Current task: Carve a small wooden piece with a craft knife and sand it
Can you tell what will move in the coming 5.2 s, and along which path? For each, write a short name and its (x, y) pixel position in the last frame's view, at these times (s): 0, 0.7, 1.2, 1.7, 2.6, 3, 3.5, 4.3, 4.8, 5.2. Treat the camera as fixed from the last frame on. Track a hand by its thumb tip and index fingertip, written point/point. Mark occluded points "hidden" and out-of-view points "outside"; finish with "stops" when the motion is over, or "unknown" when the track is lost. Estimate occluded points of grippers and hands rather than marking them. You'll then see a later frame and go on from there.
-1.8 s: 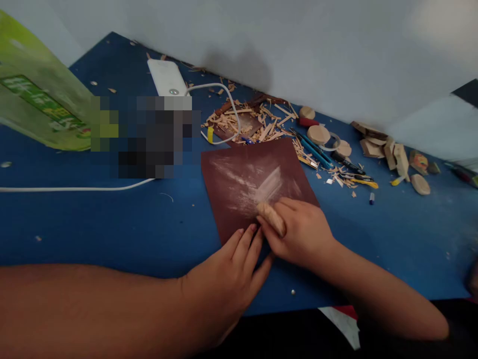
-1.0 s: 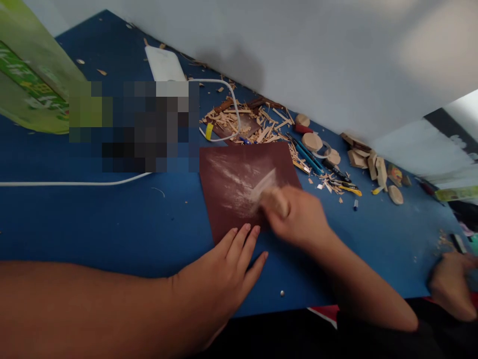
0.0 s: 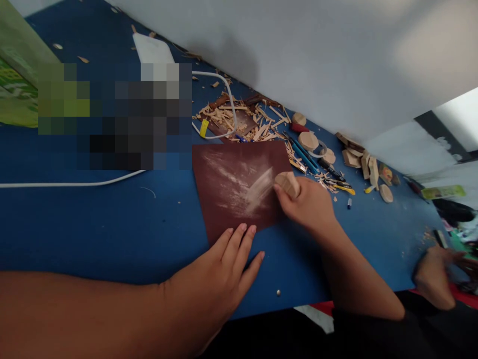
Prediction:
small carved wooden disc: (288, 184) (268, 204) (283, 179) (283, 183) (271, 190) (265, 200) (261, 206) (250, 221) (268, 190) (257, 212)
right hand: (270, 198)/(279, 203) (261, 199)/(268, 201) (269, 191)/(276, 196) (267, 194)/(275, 199) (257, 199)/(264, 202) (252, 204)/(261, 207) (249, 204)/(259, 207) (246, 210)/(254, 210) (256, 197)/(263, 199) (253, 202)/(260, 204)

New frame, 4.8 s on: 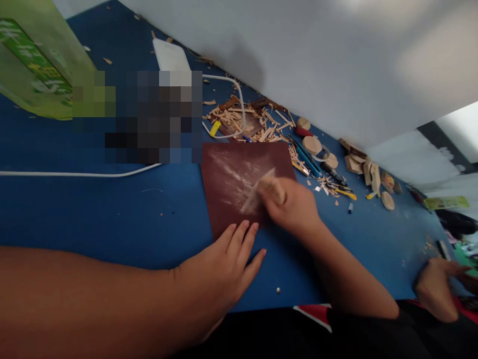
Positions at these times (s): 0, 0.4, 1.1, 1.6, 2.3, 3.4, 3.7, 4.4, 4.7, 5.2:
small carved wooden disc: (273, 189) (262, 210) (284, 181) (285, 183) (297, 178) (301, 181) (297, 184) (292, 183) stops
right hand: (262, 195)/(268, 198) (259, 200)/(265, 202) (268, 193)/(273, 196) (269, 194)/(275, 198) (288, 176)/(289, 175) (306, 172)/(295, 178) (303, 175)/(293, 173) (288, 188)/(289, 181) (285, 190)/(291, 187) (280, 192)/(289, 193)

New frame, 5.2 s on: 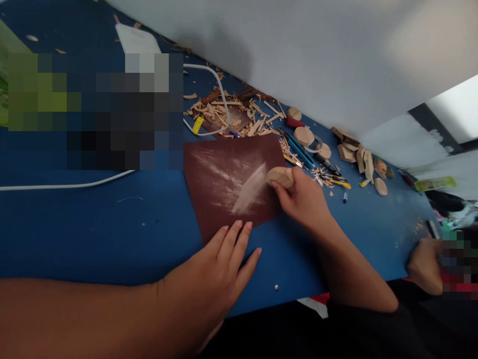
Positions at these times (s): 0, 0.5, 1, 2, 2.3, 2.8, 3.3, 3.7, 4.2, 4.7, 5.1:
small carved wooden disc: (281, 178) (262, 201) (279, 193) (284, 177) (283, 184) (286, 182) (281, 176) (284, 177) (260, 210) (286, 179) (263, 205)
left hand: (235, 311)/(260, 251) (235, 313)/(260, 252) (235, 313)/(260, 251) (234, 312)/(260, 252) (235, 312)/(260, 252) (235, 314)/(260, 251) (236, 310)/(260, 252) (236, 309)/(259, 251) (237, 309)/(260, 252) (240, 303)/(260, 250) (239, 311)/(259, 252)
right hand: (271, 189)/(281, 189) (263, 199)/(273, 201) (273, 202)/(279, 196) (282, 184)/(285, 162) (280, 194)/(280, 182) (283, 185)/(286, 161) (271, 188)/(275, 169) (274, 187)/(278, 168) (259, 203)/(257, 185) (274, 189)/(279, 171) (262, 202)/(261, 184)

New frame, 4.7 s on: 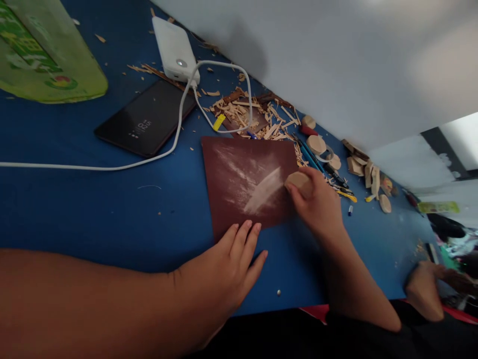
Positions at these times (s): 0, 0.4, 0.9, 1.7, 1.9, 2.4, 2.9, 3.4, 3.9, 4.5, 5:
small carved wooden disc: (299, 184) (274, 208) (291, 187) (273, 214) (295, 190) (275, 209) (277, 205) (293, 181) (271, 212) (274, 213) (286, 195)
left hand: (242, 303)/(267, 253) (240, 312)/(266, 254) (239, 309)/(266, 253) (241, 308)/(266, 255) (238, 310)/(266, 254) (237, 315)/(266, 254) (234, 315)/(267, 253) (238, 313)/(267, 253) (234, 319)/(266, 254) (239, 307)/(267, 254) (237, 312)/(267, 253)
right hand: (286, 194)/(292, 176) (273, 204)/(274, 187) (280, 198)/(285, 181) (276, 206)/(273, 191) (283, 200)/(285, 183) (275, 206)/(272, 191) (277, 201)/(274, 187) (282, 193)/(283, 177) (272, 204)/(270, 189) (274, 205)/(272, 190) (282, 194)/(283, 179)

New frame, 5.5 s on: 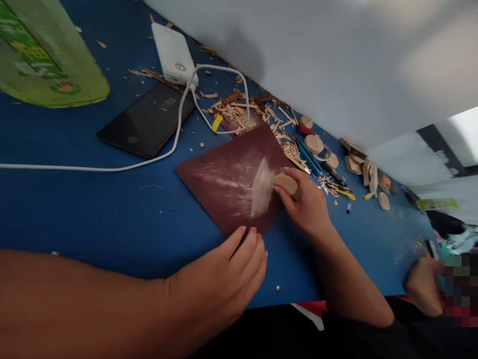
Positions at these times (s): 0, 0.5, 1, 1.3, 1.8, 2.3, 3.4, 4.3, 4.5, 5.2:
small carved wooden disc: (286, 184) (282, 208) (268, 218) (270, 212) (267, 220) (274, 203) (272, 221) (270, 214) (284, 185) (295, 181)
left hand: (249, 294)/(268, 258) (250, 291)/(265, 256) (250, 293)/(265, 256) (249, 290)/(265, 257) (250, 288)/(265, 257) (250, 287)/(265, 256) (250, 288)/(266, 256) (250, 289)/(266, 257) (250, 287)/(266, 256) (250, 313)/(264, 248)
right hand: (280, 188)/(283, 170) (273, 210)/(276, 190) (266, 215)/(263, 199) (268, 209)/(265, 193) (267, 212)/(265, 199) (268, 207)/(268, 193) (271, 214)/(273, 201) (271, 203)/(274, 188) (276, 195)/(281, 180) (288, 182)/(296, 168)

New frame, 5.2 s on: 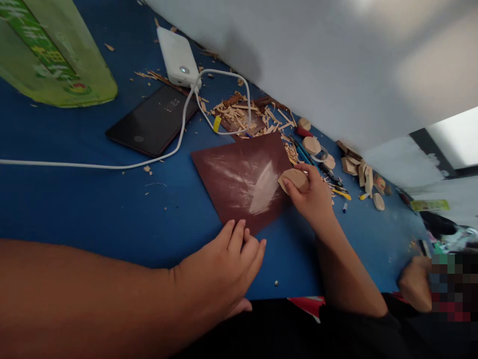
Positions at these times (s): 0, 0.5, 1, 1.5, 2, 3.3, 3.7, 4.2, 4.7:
small carved wooden disc: (294, 181) (282, 196) (274, 207) (278, 199) (282, 190) (277, 198) (275, 204) (275, 205) (285, 192)
left hand: (250, 306)/(264, 245) (248, 301)/(261, 240) (244, 278)/(259, 246) (246, 270)/(260, 245) (248, 267)/(261, 243) stops
right hand: (286, 182)/(294, 168) (274, 200)/(281, 179) (266, 213)/(266, 200) (271, 201)/(276, 188) (276, 197)/(281, 185) (275, 198)/(281, 189) (273, 201)/(279, 191) (275, 200)/(281, 191) (277, 199)/(285, 190)

